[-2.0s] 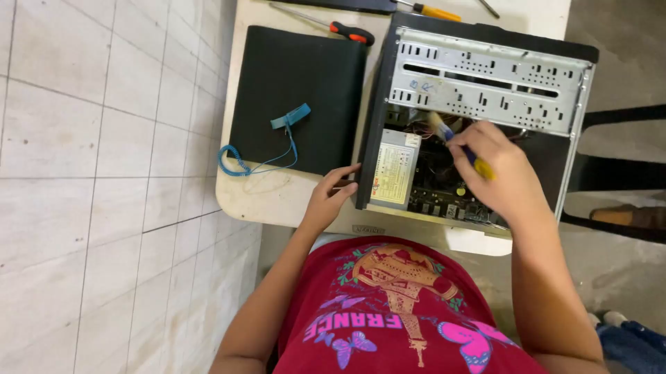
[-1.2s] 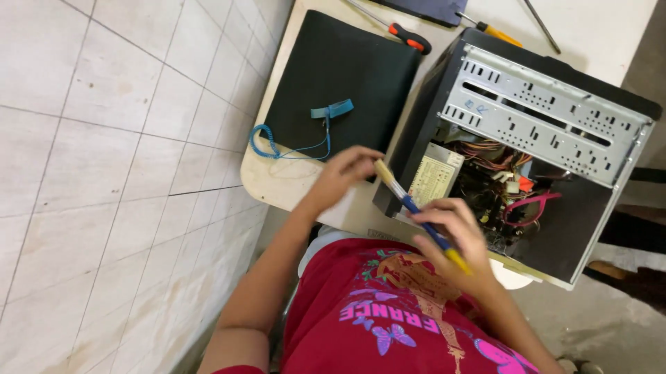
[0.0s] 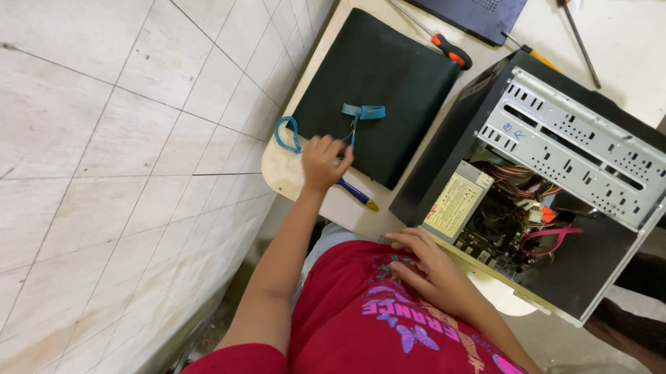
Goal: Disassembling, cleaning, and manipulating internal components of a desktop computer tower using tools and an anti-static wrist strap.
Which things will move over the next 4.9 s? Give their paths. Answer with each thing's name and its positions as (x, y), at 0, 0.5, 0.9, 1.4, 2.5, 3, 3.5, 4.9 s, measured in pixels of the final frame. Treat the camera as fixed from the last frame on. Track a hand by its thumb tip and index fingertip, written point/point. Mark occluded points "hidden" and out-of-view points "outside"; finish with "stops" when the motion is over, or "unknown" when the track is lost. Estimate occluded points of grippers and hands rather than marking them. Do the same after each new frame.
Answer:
blue anti-static strap with coiled cord: (338, 127) (366, 109) (391, 146) (422, 173) (424, 144) (439, 170) (437, 194) (521, 315)
left hand: (350, 146)/(341, 151) (381, 110)/(376, 107) (391, 143)/(390, 140) (415, 193)/(415, 182) (414, 158)/(408, 165) (429, 178)/(421, 179) (372, 185)/(389, 172) (522, 208)/(518, 212)
right hand: (393, 266)/(383, 238) (416, 247)/(408, 227) (408, 168)/(393, 148) (461, 148)/(428, 105) (380, 61)/(375, 38) (340, 64)/(360, 72) outside/(493, 34) outside

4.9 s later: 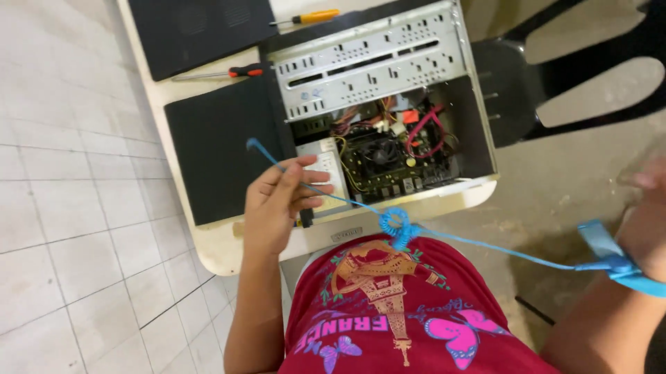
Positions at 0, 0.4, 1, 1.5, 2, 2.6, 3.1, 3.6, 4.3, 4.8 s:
blue anti-static strap with coiled cord: (401, 226) (406, 232) (428, 239) (434, 239) (445, 247) (444, 270) (429, 223) (420, 216) (406, 223) (413, 236)
left hand: (297, 166)/(316, 163) (378, 170)/(400, 159) (413, 237)/(430, 224) (422, 241)/(416, 235) (424, 253)/(430, 258) (438, 277)/(429, 259) (416, 224)/(407, 221) (404, 207)/(407, 226) (394, 216)/(402, 203) (410, 235)/(426, 225)
right hand: (644, 186)/(634, 192) (425, 245)/(405, 250) (439, 246)/(420, 207) (456, 250)/(457, 236) (465, 240)/(448, 234) (461, 271)/(471, 258) (440, 252)/(439, 238) (425, 227)/(431, 235) (419, 214)/(419, 216) (441, 247)/(441, 241)

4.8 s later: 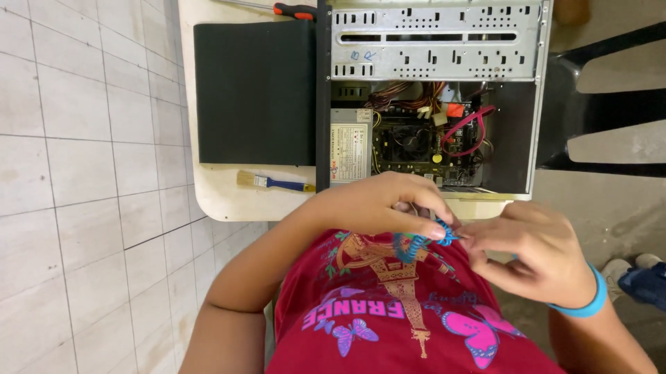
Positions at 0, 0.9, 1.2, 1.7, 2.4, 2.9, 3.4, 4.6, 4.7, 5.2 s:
blue anti-static strap with coiled cord: (441, 235) (463, 210) (446, 217) (442, 208) (430, 205) (455, 197) (445, 211) (458, 209) (455, 209) (440, 202)
left hand: (442, 233)/(456, 226) (444, 217)/(450, 194) (463, 227)/(458, 199) (443, 211)/(454, 201) (430, 170)/(436, 193) (411, 168)/(427, 171) (451, 199)/(452, 201) (447, 217)/(464, 197) (441, 210)/(456, 199) (394, 167)/(408, 171)
right hand: (466, 253)/(470, 247) (511, 212)/(568, 199) (482, 227)/(527, 210) (486, 223)/(536, 202) (456, 226)/(493, 249) (503, 206)/(512, 206) (491, 200)/(491, 198) (479, 207)/(481, 201) (479, 210)/(483, 204) (478, 214)/(475, 196)

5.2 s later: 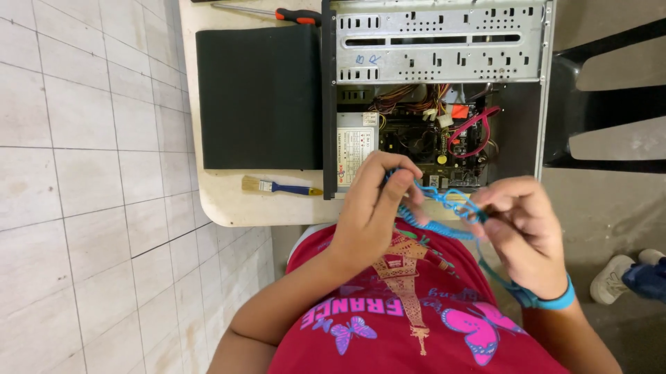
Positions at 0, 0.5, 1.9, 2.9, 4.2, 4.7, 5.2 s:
blue anti-static strap with coiled cord: (452, 208) (456, 189) (497, 222) (492, 231) (477, 214) (477, 216) (471, 231)
left hand: (406, 175)/(419, 178) (431, 184)/(436, 181) (475, 208)/(486, 198) (473, 222)/(490, 199) (468, 218)/(472, 196) (460, 218)/(467, 204) (456, 242)/(452, 218)
right hand: (488, 219)/(485, 201) (477, 202)/(488, 192) (519, 231)/(514, 219) (482, 231)/(484, 208) (528, 218)/(551, 215) (509, 221)/(530, 217) (491, 229)/(499, 224)

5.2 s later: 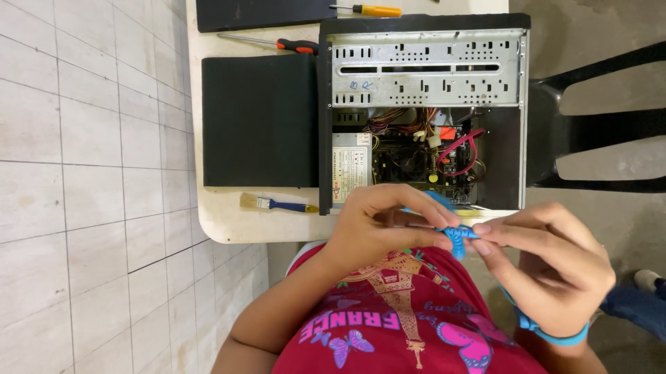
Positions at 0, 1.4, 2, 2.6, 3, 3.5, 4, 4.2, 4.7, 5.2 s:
blue anti-static strap with coiled cord: (458, 237) (467, 211) (440, 214) (455, 183) (443, 193) (461, 263) (497, 273) (502, 279) (498, 301) (487, 303)
left hand: (445, 247)/(440, 225) (446, 205)/(439, 203) (412, 189)/(406, 194) (431, 213)/(446, 196) (407, 202)/(397, 184) (348, 199)/(358, 185) (506, 244)/(498, 228) (519, 254)/(512, 238) (355, 111)/(338, 92) (355, 113)/(329, 94)
right hand: (477, 236)/(483, 231) (482, 223)/(498, 217) (455, 225)/(452, 215) (446, 206)/(480, 194) (433, 219)/(486, 165) (582, 336)/(551, 251) (532, 227)/(513, 228) (550, 224)/(526, 227) (503, 243)/(490, 242) (474, 239)/(463, 243)

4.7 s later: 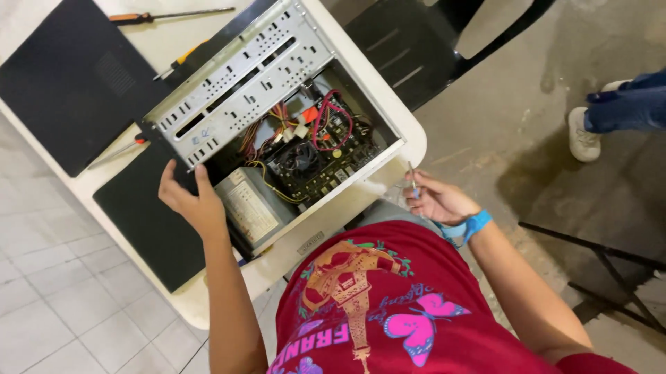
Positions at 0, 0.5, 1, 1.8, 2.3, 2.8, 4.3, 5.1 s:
blue anti-static strap with coiled cord: (442, 225) (441, 230) (442, 225) (430, 220) (366, 216) (296, 258) (381, 210) (400, 188)
left hand: (202, 168)/(175, 164) (203, 169)/(171, 169) (203, 168)/(171, 170) (207, 170)/(170, 169) (321, 248)/(272, 199) (191, 242)/(165, 231) (231, 233)/(208, 219) (319, 181)/(303, 148)
right hand: (415, 174)/(405, 180) (396, 185)/(391, 193) (394, 176)/(388, 185) (387, 170)/(401, 169) (357, 219)/(321, 180) (288, 170)/(256, 184) (333, 108)/(340, 75) (356, 158)/(348, 156)

